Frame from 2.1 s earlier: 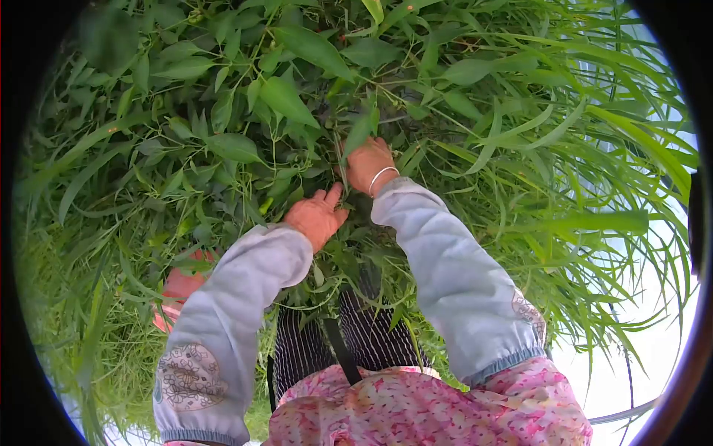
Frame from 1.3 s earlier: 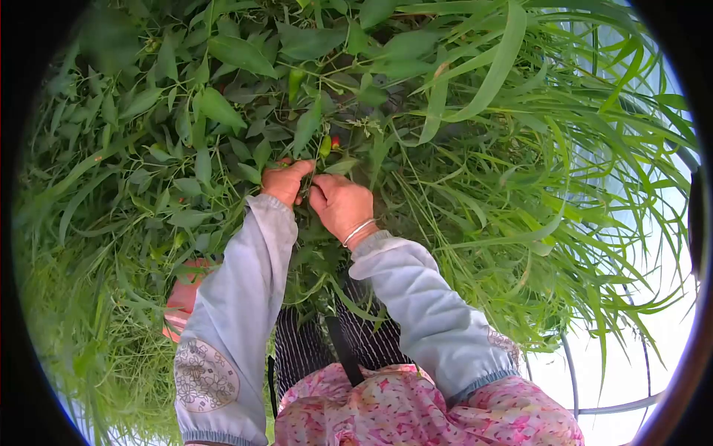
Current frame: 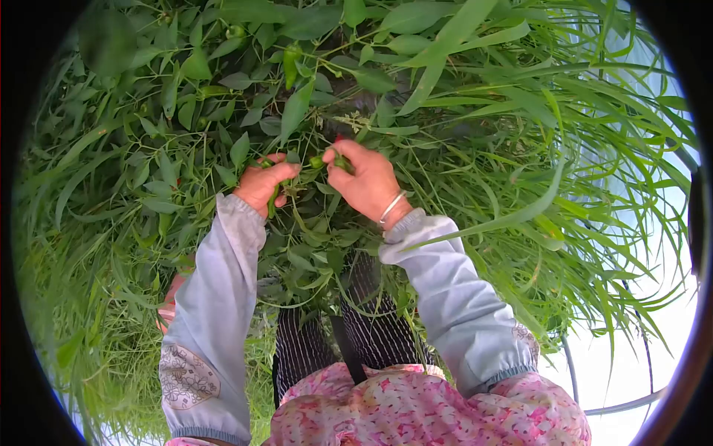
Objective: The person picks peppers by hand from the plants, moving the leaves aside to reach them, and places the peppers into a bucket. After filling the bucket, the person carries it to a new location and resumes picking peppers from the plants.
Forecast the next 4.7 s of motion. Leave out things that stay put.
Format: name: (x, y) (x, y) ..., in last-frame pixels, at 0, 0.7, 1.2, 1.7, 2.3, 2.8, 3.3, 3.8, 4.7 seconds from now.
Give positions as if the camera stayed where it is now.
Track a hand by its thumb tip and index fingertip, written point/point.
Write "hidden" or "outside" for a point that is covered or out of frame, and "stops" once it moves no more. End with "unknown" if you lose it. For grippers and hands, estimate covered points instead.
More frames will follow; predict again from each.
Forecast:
handful of green peppers: (271, 190) (252, 193) (221, 203) (185, 211) (263, 218) (288, 218) (277, 234) (277, 228) (250, 226)
handful of green peppers: (340, 163) (291, 212) (358, 228) (369, 242) hidden hidden (310, 235) (315, 320) hidden
pepper branch with red peppers: (303, 173) (286, 172) (262, 187) (239, 204) (294, 195) (296, 204) (285, 207) (280, 204) (265, 213)
left hand: (297, 165)/(287, 158) (277, 176)/(273, 167) (239, 176)/(243, 162) (196, 190)/(205, 176) (275, 223)/(271, 200) (297, 231)/(287, 211) (298, 240)/(284, 221) (292, 240)/(283, 221) (270, 246)/(270, 220)
right hand: (334, 170)/(332, 162) (281, 231)/(293, 220) (354, 212)/(345, 210) (362, 229)/(346, 213) (301, 270)/(292, 257) (297, 276)/(300, 261) (303, 248)/(311, 221) (295, 309)/(309, 299) (301, 247)/(298, 223)

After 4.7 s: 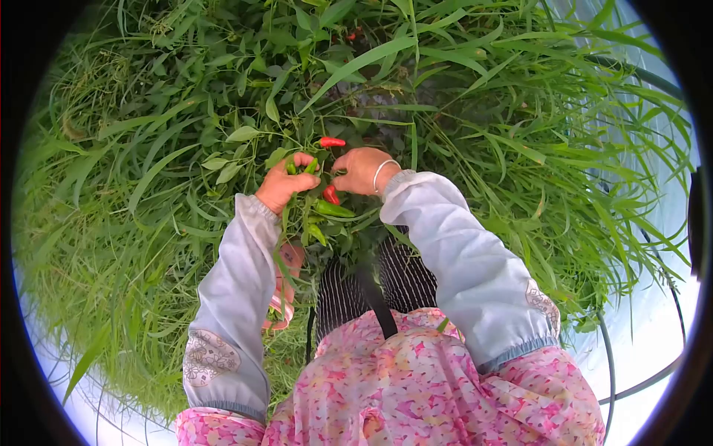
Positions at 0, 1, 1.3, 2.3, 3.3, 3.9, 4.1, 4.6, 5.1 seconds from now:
handful of green peppers: (301, 167) (303, 168) (313, 168) (287, 154) (287, 172) (286, 174) (286, 172) (280, 171) (268, 172)
handful of green peppers: hidden hidden hidden hidden (308, 206) (322, 239) (334, 197) (317, 227) (346, 194)
pepper branch with red peppers: (312, 158) (316, 162) (323, 159) (301, 165) (304, 161) (305, 160) (305, 159) (302, 156) (292, 156)
left hand: (315, 180)/(315, 165) (319, 183)/(316, 168) (326, 185)/(322, 167) (297, 174)/(297, 164) (298, 183)/(303, 170) (300, 185)/(302, 171) (300, 183)/(302, 169) (293, 181)/(295, 167) (282, 185)/(284, 171)
right hand: (339, 187)/(337, 173) (327, 200)/(338, 196) (333, 199)/(341, 198) (247, 326)/(247, 309) (302, 214)/(313, 197) (316, 248)/(311, 242) (321, 207)/(320, 195) (309, 233)/(307, 227) (300, 209)/(302, 198)

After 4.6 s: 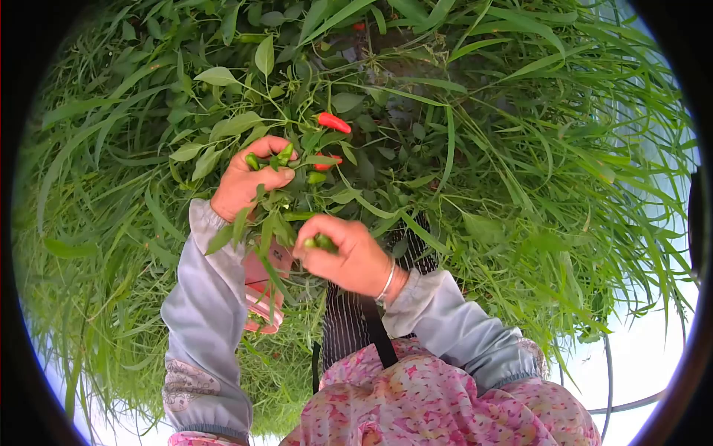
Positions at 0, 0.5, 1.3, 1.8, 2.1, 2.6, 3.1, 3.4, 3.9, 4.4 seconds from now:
handful of green peppers: (269, 159) (251, 162) (183, 161) (192, 166) (205, 179) (253, 157) (219, 337) hidden hidden hidden
handful of green peppers: (321, 242) (360, 193) (403, 141) (370, 144) (352, 145) (339, 225) (234, 327) hidden hidden hidden
pepper branch with red peppers: (301, 138) (287, 138) (226, 139) (231, 148) (244, 159) hidden hidden hidden hidden hidden
leafy pepper branch with green peppers: hidden hidden hidden hidden hidden hidden hidden hidden (260, 128) (292, 120)
left hand: (288, 175)/(291, 154) (272, 181)/(275, 160) (203, 178)/(212, 156) (203, 182)/(216, 164) (220, 191)/(226, 174) (269, 174)/(273, 147) (226, 331)/(222, 325) (227, 321)/(224, 316) (294, 294)/(292, 291) (358, 133)/(352, 126)
right hand: (309, 250)/(307, 241) (296, 212)/(299, 197) (388, 117)/(387, 117) (356, 116)/(356, 100) (354, 148)/(350, 139) (333, 225)/(325, 225) (238, 336)/(240, 319) (235, 343)/(229, 322) (305, 272)/(305, 276) (384, 159)/(380, 163)

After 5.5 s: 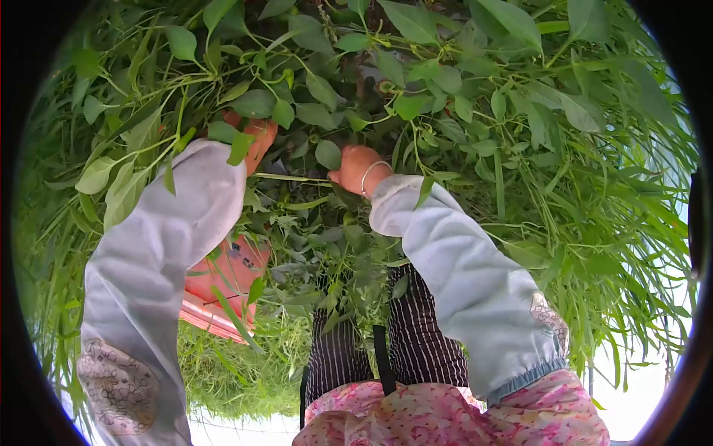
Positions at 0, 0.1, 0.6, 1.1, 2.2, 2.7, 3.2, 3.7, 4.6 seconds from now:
handful of green peppers: hidden hidden hidden hidden hidden hidden hidden (390, 172) (402, 242)
leafy pepper branch with green peppers: (195, 106) (204, 101) (187, 106) (235, 105) (210, 129) (205, 125) (211, 103) (215, 104) hidden
left hand: (265, 124)/(275, 97) (269, 124)/(280, 98) (273, 132)/(282, 107) (318, 144)/(330, 124) (316, 161)/(325, 146) (316, 162)/(323, 148) (321, 158)/(330, 145) (319, 156)/(324, 141) (371, 215)/(362, 210)
right hand: (333, 173)/(344, 162) (332, 167)/(341, 154) (310, 144)/(317, 132) (316, 171)/(324, 156) (345, 129)/(344, 120) (348, 136)/(342, 134) (339, 158)/(335, 138) (375, 158)/(372, 169) (401, 255)/(392, 245)

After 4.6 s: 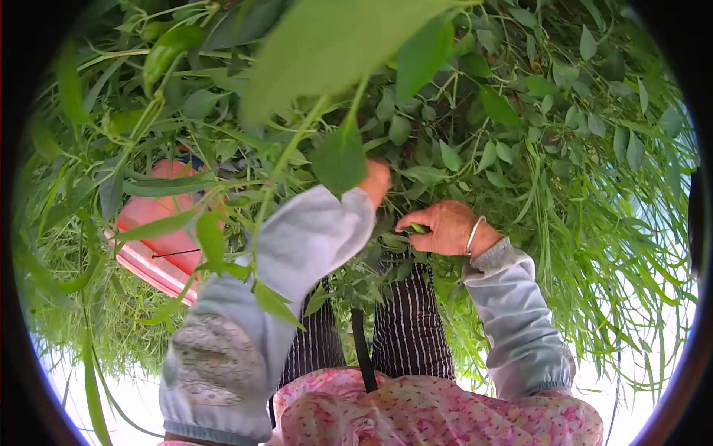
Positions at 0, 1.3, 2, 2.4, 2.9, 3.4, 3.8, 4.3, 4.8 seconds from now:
handful of green peppers: (419, 229) hidden (324, 53) (340, 52) (325, 61) (302, 89) (283, 115) (264, 140) (247, 165)
leafy pepper branch with green peppers: hidden hidden (232, 71) (212, 66) (205, 80) (196, 100) (175, 95) (173, 98) (178, 106)
left hand: (387, 190)/(376, 181) (367, 197)/(353, 190) (333, 159)/(334, 156) (281, 181)/(268, 158) (274, 86)/(244, 89) (163, 87)/(179, 96) (144, 79)/(166, 87) (166, 98)/(185, 106) (171, 121)/(187, 122)
right hand: (417, 242)/(405, 229) (358, 9)/(351, 19) (302, 21)/(294, 34) (312, 11)/(305, 28) (305, 33)/(301, 41) (303, 48)/(296, 48) (239, 109)/(235, 92) (209, 109)/(219, 79) (193, 147)/(207, 133)

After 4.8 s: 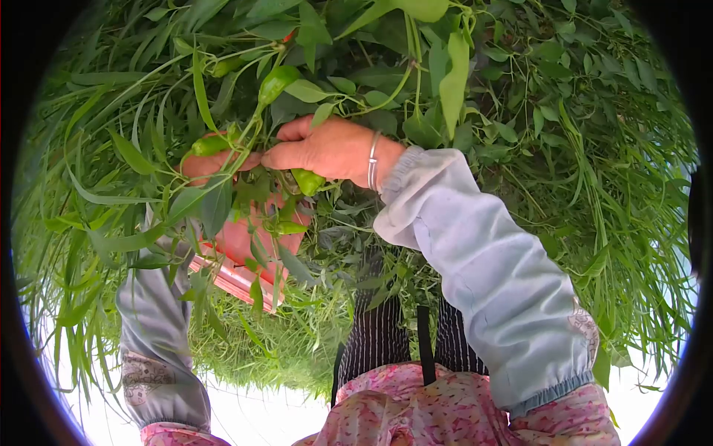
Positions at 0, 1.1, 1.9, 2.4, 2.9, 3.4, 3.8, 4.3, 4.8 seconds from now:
handful of green peppers: (309, 180) hidden (332, 234) hidden hidden hidden hidden hidden hidden
single green pepper: hidden hidden hidden hidden (231, 228) (231, 228) (208, 287) (302, 209) hidden
leafy pepper branch with green peppers: (245, 139) (240, 137) (275, 143) (243, 149) (234, 131) (231, 138) (230, 149) (239, 156) (335, 147)
left hand: (241, 151)/(255, 151) (248, 152)/(262, 143) (246, 184)/(257, 169) (230, 198)/(241, 183) (232, 196)/(242, 183) (235, 192)/(247, 180) (227, 166)/(239, 155) (227, 155)/(241, 146) (332, 159)/(316, 142)
right hand: (263, 169)/(273, 158) (309, 161)/(295, 149) (313, 267)/(304, 245) (227, 337)/(232, 303) (253, 307)/(251, 305) (212, 247)/(211, 222) (208, 310)/(221, 301) (276, 229)/(272, 222) (355, 117)/(354, 130)

